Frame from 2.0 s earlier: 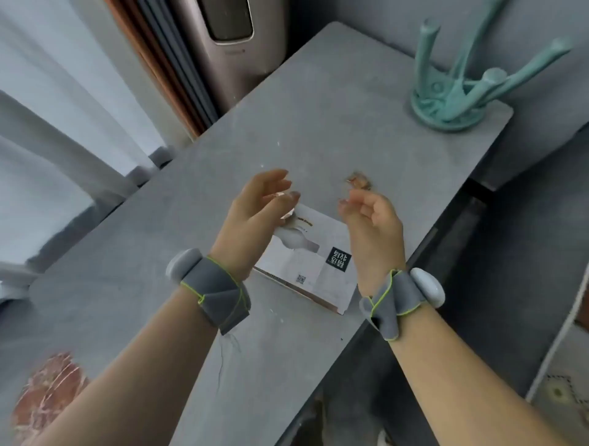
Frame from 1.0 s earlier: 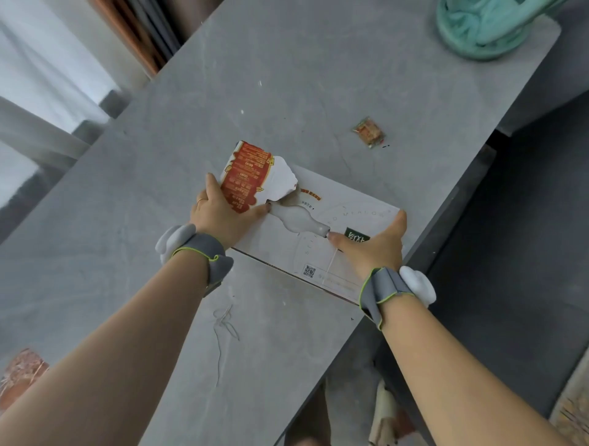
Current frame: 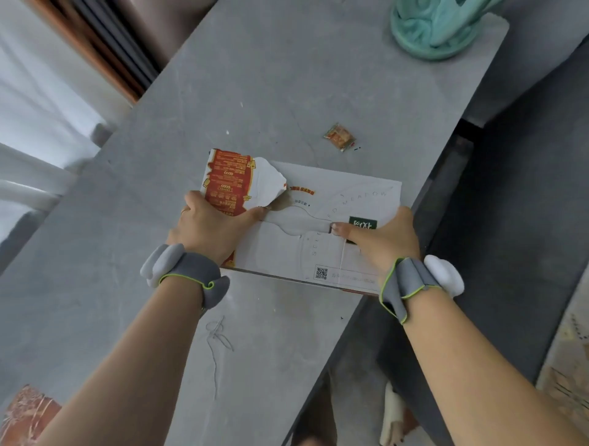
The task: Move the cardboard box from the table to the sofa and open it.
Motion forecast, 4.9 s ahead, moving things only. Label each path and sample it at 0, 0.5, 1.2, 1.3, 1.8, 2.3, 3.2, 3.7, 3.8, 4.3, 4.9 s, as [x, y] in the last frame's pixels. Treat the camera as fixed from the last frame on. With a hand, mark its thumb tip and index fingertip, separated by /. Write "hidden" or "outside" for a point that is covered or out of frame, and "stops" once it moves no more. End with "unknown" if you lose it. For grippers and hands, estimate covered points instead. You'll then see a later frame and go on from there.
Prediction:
cardboard milk box: [302, 225] [557, 236] outside outside outside outside outside outside outside outside outside
left hand: [260, 206]/[208, 205] [520, 196]/[396, 177] outside outside outside outside outside outside outside outside outside
right hand: [333, 223]/[372, 213] outside outside unknown

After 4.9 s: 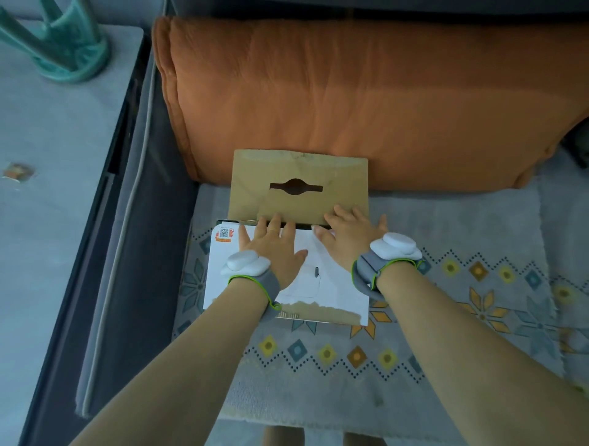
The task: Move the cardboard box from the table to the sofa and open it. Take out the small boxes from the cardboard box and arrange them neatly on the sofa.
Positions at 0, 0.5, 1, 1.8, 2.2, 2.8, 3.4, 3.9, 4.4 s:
cardboard milk box: [294, 271] [292, 274] [292, 285] [289, 276] [288, 274] [284, 277] [288, 274] [287, 269] [287, 269]
left hand: [303, 245]/[288, 218] [268, 248]/[264, 246] [301, 353]/[280, 300] [286, 314]/[276, 289] [265, 306]/[253, 270] [223, 287]/[204, 253] [209, 283]/[221, 271] [264, 283]/[264, 254] [271, 293]/[274, 264]
right hand: [315, 227]/[324, 217] [322, 297]/[320, 289] [311, 378]/[304, 299] [323, 358]/[331, 324] [317, 322]/[335, 288] [354, 295]/[388, 256] [362, 286]/[378, 244] [290, 279]/[325, 247] [294, 279]/[325, 241]

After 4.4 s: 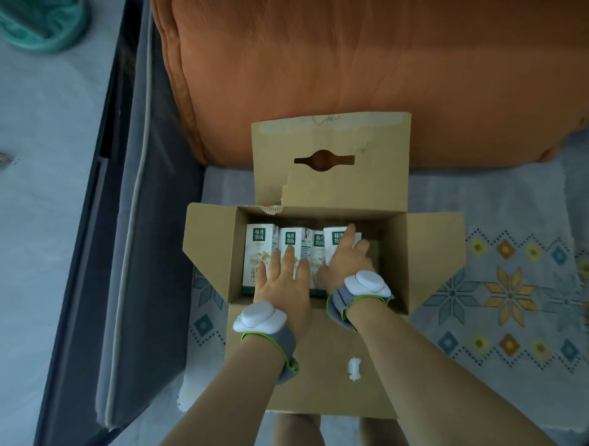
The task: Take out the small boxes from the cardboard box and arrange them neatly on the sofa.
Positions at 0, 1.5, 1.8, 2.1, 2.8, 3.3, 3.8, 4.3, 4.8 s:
small white milk carton: [338, 256] [387, 252] [384, 251] [387, 249] [432, 243] [561, 244] [517, 267] [489, 267] [489, 270]
small white milk carton: [292, 256] [295, 250] [299, 253] [301, 250] [333, 238] [516, 220] [475, 257] [461, 265] [452, 267]
left hand: [301, 283]/[302, 251] [323, 273]/[313, 227] [318, 275]/[294, 233] [321, 268]/[304, 226] [344, 262]/[330, 203] [534, 241]/[505, 172] [497, 291]/[476, 250] [477, 264]/[453, 233] [466, 280]/[443, 249]
right hand: [320, 266]/[352, 224] [370, 261]/[411, 211] [369, 261]/[406, 211] [371, 260]/[408, 208] [410, 257]/[459, 195] [530, 255]/outside [499, 271]/[540, 239] [476, 269]/[507, 240] [496, 271]/[502, 239]

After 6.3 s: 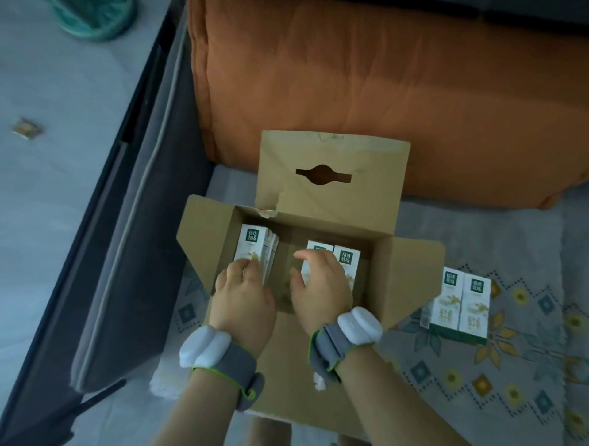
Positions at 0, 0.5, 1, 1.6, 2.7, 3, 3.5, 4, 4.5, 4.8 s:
small white milk carton: [250, 250] [250, 250] [256, 250] [287, 257] [316, 256] [323, 257] [394, 264] [574, 322] [547, 332] [518, 325]
small white milk carton: [271, 256] [271, 256] [271, 256] [271, 256] [272, 251] [275, 248] [334, 256] [513, 300] [482, 345] [466, 360]
left hand: [259, 288]/[252, 261] [224, 291]/[226, 260] [215, 276]/[220, 252] [242, 275]/[237, 247] [291, 260]/[271, 226] [277, 264]/[272, 221] [355, 268]/[309, 209] [528, 311]/[481, 240] [492, 357]/[461, 300] [477, 375]/[445, 320]
right hand: [293, 266]/[294, 251] [238, 265]/[268, 248] [236, 263]/[271, 245] [266, 267]/[296, 247] [298, 271]/[326, 242] [304, 277]/[333, 245] [359, 278]/[404, 243] [526, 325]/[576, 301] [521, 332]/[550, 315] [498, 327]/[522, 310]

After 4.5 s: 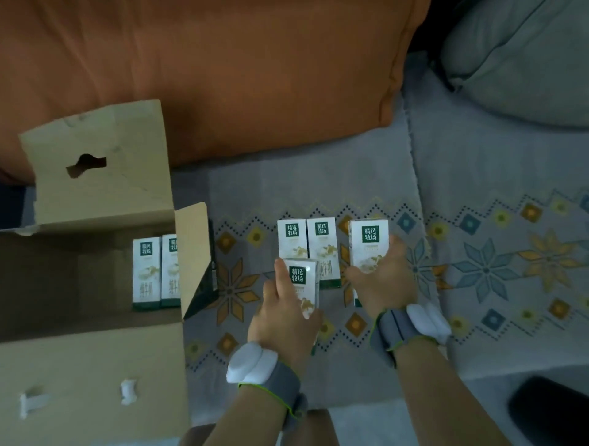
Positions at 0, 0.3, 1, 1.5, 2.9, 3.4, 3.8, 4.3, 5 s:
small white milk carton: [370, 257] [363, 256] [356, 260] [353, 252] stops
small white milk carton: [300, 294] [306, 312] [293, 320] [297, 316] [296, 321] stops
small white milk carton: [146, 273] [146, 273] [146, 273] [146, 273] [146, 273] [146, 273] [153, 266] [154, 264] [92, 272]
small white milk carton: [170, 269] [170, 269] [170, 269] [170, 269] [170, 269] [170, 269] [180, 260] [190, 259] [150, 260]
left hand: [319, 302]/[273, 254] [325, 322]/[282, 278] [310, 328]/[268, 289] [317, 320]/[273, 285] [122, 301]/[84, 262] [130, 276]/[111, 259] [161, 267]/[140, 262] [168, 264]/[146, 252] [124, 267]/[88, 262]
right hand: [350, 266]/[376, 238] [347, 265]/[371, 239] [341, 270]/[360, 244] [345, 258]/[354, 240] [123, 272]/[120, 240] [143, 282]/[169, 246] [166, 269]/[201, 249] [174, 263]/[208, 246] [130, 268]/[169, 240]

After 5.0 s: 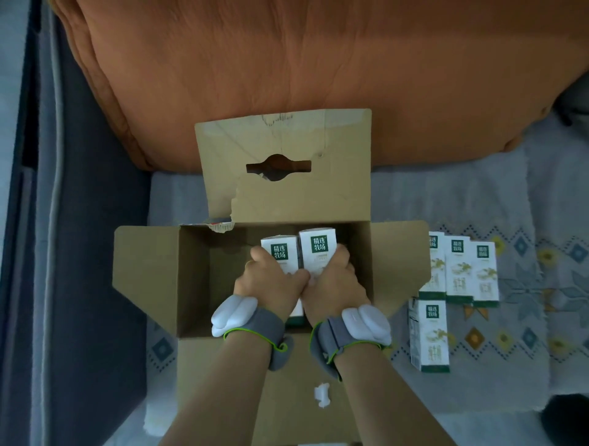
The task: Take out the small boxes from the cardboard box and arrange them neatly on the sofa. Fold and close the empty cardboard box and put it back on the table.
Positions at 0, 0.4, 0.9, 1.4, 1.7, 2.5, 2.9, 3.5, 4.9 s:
small white milk carton: [431, 335] [431, 335] [431, 335] [431, 335] [431, 335] [431, 335] [432, 330] [450, 334] [468, 368]
small white milk carton: [283, 274] [315, 294] [473, 346] [496, 360] [477, 351] [468, 337] stops
small white milk carton: [319, 265] [366, 281] [527, 342] [533, 356] [504, 348] [484, 328] [491, 332] [494, 331] [536, 400]
left hand: [300, 270]/[266, 262] [335, 285]/[293, 277] [492, 338]/[451, 325] [507, 358]/[481, 349] [489, 351]/[465, 342] [468, 354]/[453, 319] [449, 360]/[437, 313] [470, 359]/[451, 311] [249, 363]/[200, 328]
right hand: [304, 271]/[337, 247] [339, 293]/[383, 257] [496, 343]/[546, 305] [518, 361]/[539, 338] [492, 352]/[506, 338] [478, 336]/[492, 311] [467, 360]/[492, 308] [480, 360]/[489, 310] [382, 313]/[423, 271]

